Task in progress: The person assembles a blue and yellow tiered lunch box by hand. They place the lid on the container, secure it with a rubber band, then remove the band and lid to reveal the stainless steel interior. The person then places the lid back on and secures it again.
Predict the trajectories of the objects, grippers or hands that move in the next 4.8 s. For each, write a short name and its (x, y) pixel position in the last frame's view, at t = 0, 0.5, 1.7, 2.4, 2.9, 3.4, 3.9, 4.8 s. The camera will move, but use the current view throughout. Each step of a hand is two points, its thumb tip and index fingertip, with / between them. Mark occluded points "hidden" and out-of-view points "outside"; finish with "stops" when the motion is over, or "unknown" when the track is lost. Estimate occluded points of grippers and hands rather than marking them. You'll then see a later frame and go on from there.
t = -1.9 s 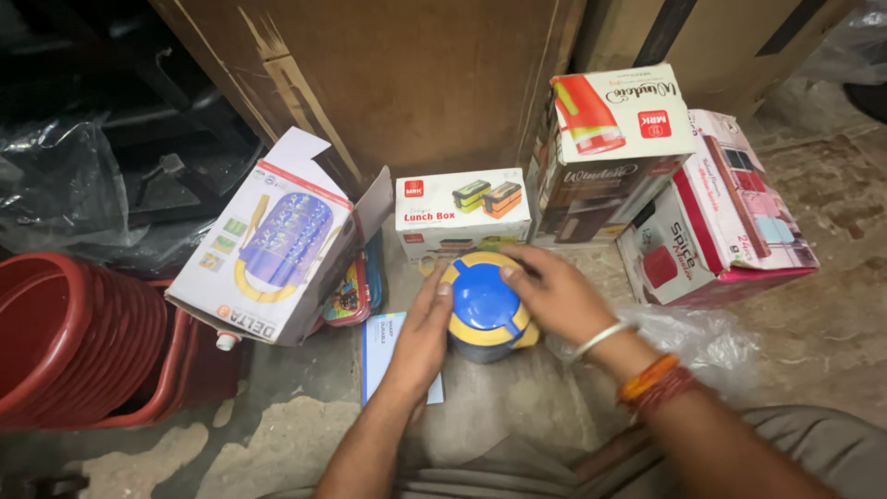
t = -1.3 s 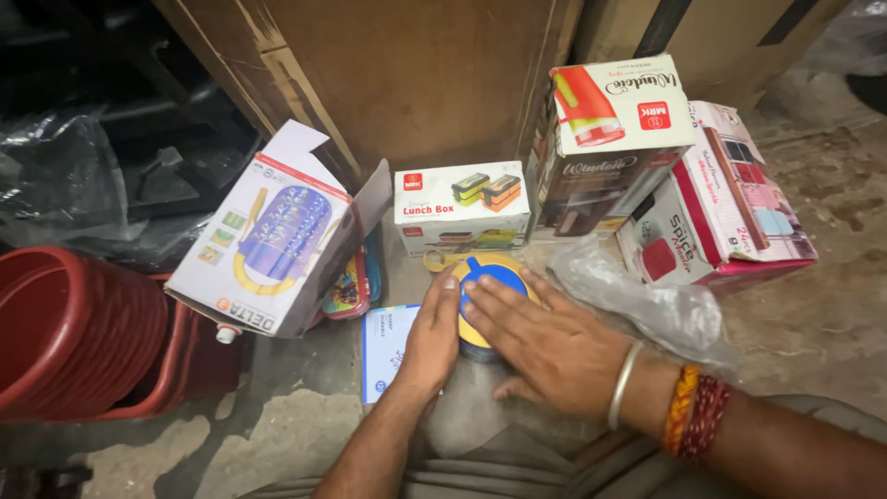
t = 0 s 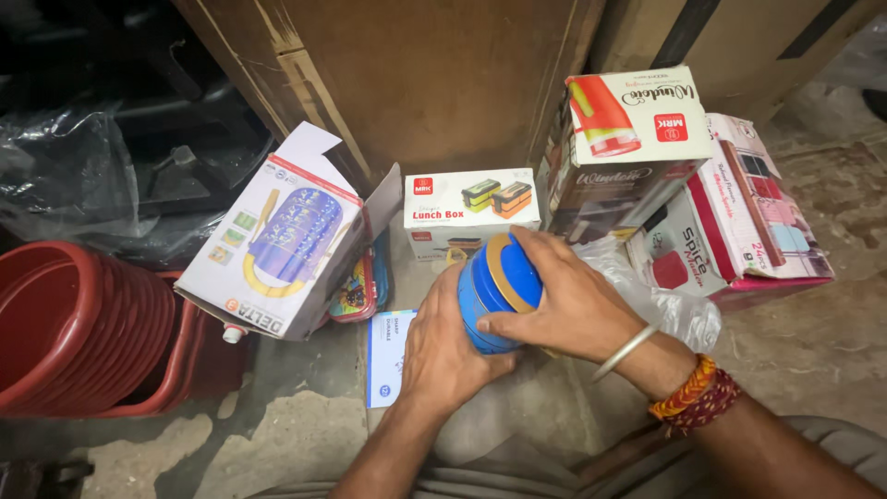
blue and yellow round lid with strap: (507, 274) (517, 279) (564, 229) (542, 232) (467, 268) (449, 266) (462, 267) (473, 263)
blue tiffin container with yellow inner cover: (488, 309) (493, 312) (495, 297) (518, 291) stops
left hand: (511, 360)/(463, 262) (510, 364)/(468, 267) (504, 360)/(427, 264) (478, 285)/(451, 261) (391, 259)/(476, 253) (375, 254)/(461, 239) (399, 254)/(474, 248) (428, 264)/(481, 266)
right hand: (490, 329)/(521, 226) (492, 313)/(524, 231) (573, 205)/(547, 185) (551, 227)/(535, 219) (505, 263)/(491, 315) (478, 315)/(496, 239) (447, 352)/(456, 263) (454, 331)/(455, 321)

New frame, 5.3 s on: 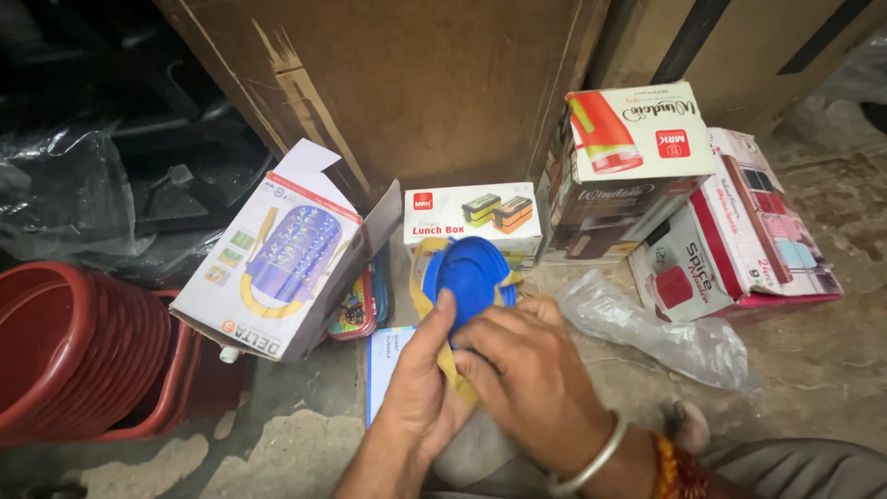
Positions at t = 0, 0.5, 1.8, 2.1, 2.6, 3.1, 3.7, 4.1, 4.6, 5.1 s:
blue and yellow round lid with strap: (468, 284) (445, 293) (450, 297) (444, 298) (449, 297) (470, 291) (458, 332) (472, 341) (477, 347) (505, 379)
left hand: (440, 291)/(483, 286) (390, 271)/(451, 265) (382, 272)/(455, 264) (367, 271)/(450, 265) (377, 272)/(464, 263) (414, 280)/(466, 258) (392, 300)/(463, 291) (410, 316)/(479, 309) (412, 329)/(473, 310) (433, 355)/(505, 336)
right hand: (459, 358)/(463, 349) (465, 374)/(480, 329) (439, 411)/(448, 299) (442, 393)/(448, 326) (473, 379)/(466, 352) (463, 357)/(459, 346) (518, 444)/(480, 395) (455, 492)/(456, 380) (493, 458)/(476, 403) (508, 338)/(547, 272)

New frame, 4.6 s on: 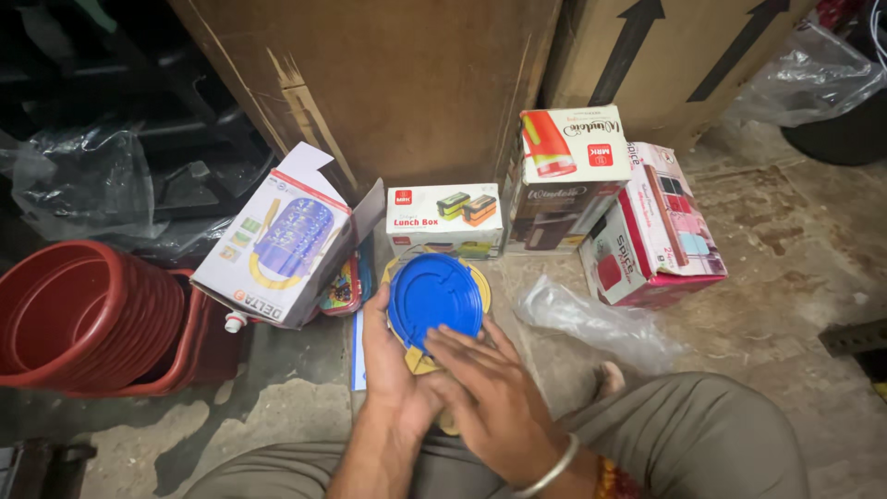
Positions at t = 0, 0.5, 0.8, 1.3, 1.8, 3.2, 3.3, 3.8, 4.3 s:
blue and yellow round lid with strap: (435, 304) (457, 328) (447, 308) (476, 314) (478, 317) (445, 321) (444, 317) (442, 307) (425, 297)
left hand: (383, 290)/(434, 277) (399, 308)/(458, 296) (389, 313)/(441, 299) (446, 306)/(431, 275) (459, 327)/(438, 301) (391, 307)/(430, 307) (390, 303)/(432, 306) (391, 299)/(433, 295) (381, 302)/(410, 286)
right hand: (444, 384)/(432, 344) (459, 295)/(492, 244) (471, 303)/(459, 295) (492, 295)/(488, 273) (487, 299)/(493, 275) (425, 297)/(457, 274) (435, 278)/(453, 264) (425, 270)/(456, 253) (391, 326)/(428, 247)

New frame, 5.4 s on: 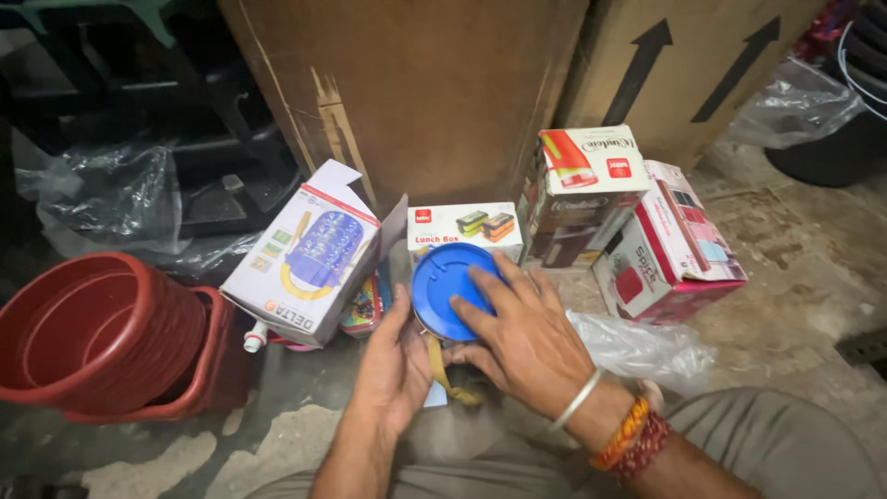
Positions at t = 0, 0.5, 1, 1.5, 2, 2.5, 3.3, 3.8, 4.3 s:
blue and yellow round lid with strap: (457, 291) (438, 289) (438, 304) (429, 306) (434, 309) (442, 314) (431, 296) (438, 297) (426, 304)
left hand: (399, 288)/(438, 279) (383, 284)/(446, 277) (380, 289)/(446, 286) (376, 294)/(429, 291) (372, 288)/(446, 292) (393, 289)/(460, 288) (354, 279)/(439, 274) (372, 310)/(449, 291) (358, 284)/(437, 275)
right hand: (456, 360)/(453, 300) (421, 347)/(421, 317) (434, 368)/(450, 332) (389, 392)/(404, 334) (396, 416)/(402, 352) (406, 375)/(430, 288) (452, 361)/(445, 341) (423, 355)/(422, 344) (460, 369)/(450, 336)

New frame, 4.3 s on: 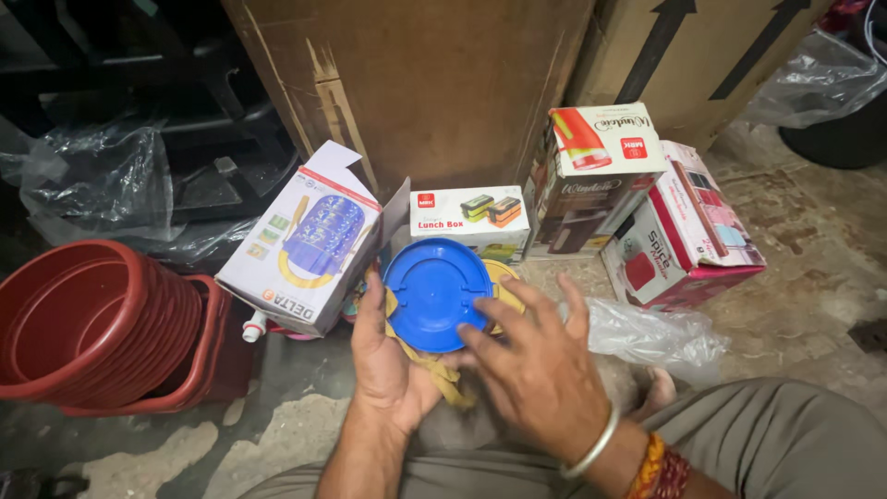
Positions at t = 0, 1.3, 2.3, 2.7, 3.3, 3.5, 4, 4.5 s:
blue and yellow round lid with strap: (437, 294) (490, 269) (486, 266) (473, 268) (457, 274) (463, 276) (482, 282) (491, 293)
left hand: (364, 272)/(447, 263) (426, 291)/(437, 293) (413, 290)/(426, 293) (416, 281)/(441, 285) (419, 284)/(431, 266) (425, 286)/(441, 262) (439, 287)/(459, 268) (449, 296)/(468, 274)
right hand: (472, 362)/(462, 327) (516, 301)/(501, 274) (522, 297)/(498, 241) (522, 289)/(495, 242) (535, 273)/(525, 248) (488, 327)/(482, 281) (485, 315)/(499, 249) (528, 268)/(503, 256)

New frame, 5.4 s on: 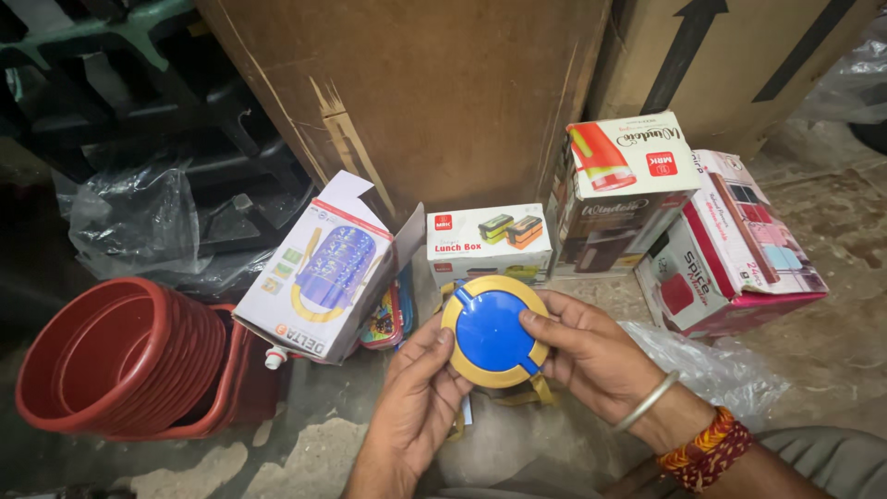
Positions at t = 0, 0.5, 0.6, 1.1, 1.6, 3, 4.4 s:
blue and yellow round lid with strap: (495, 331) (495, 332) (494, 332) (496, 328) (516, 295) (450, 349) (430, 342)
left hand: (446, 331)/(468, 309) (443, 332)/(466, 310) (444, 332)/(467, 310) (448, 330)/(468, 309) (453, 324)/(450, 297) (373, 322)/(457, 311) (337, 315)/(431, 297)
right hand: (526, 312)/(499, 302) (529, 314)/(502, 306) (530, 314)/(502, 305) (531, 312)/(506, 304) (519, 334)/(518, 298) (454, 423)/(452, 352) (482, 399)/(474, 368)

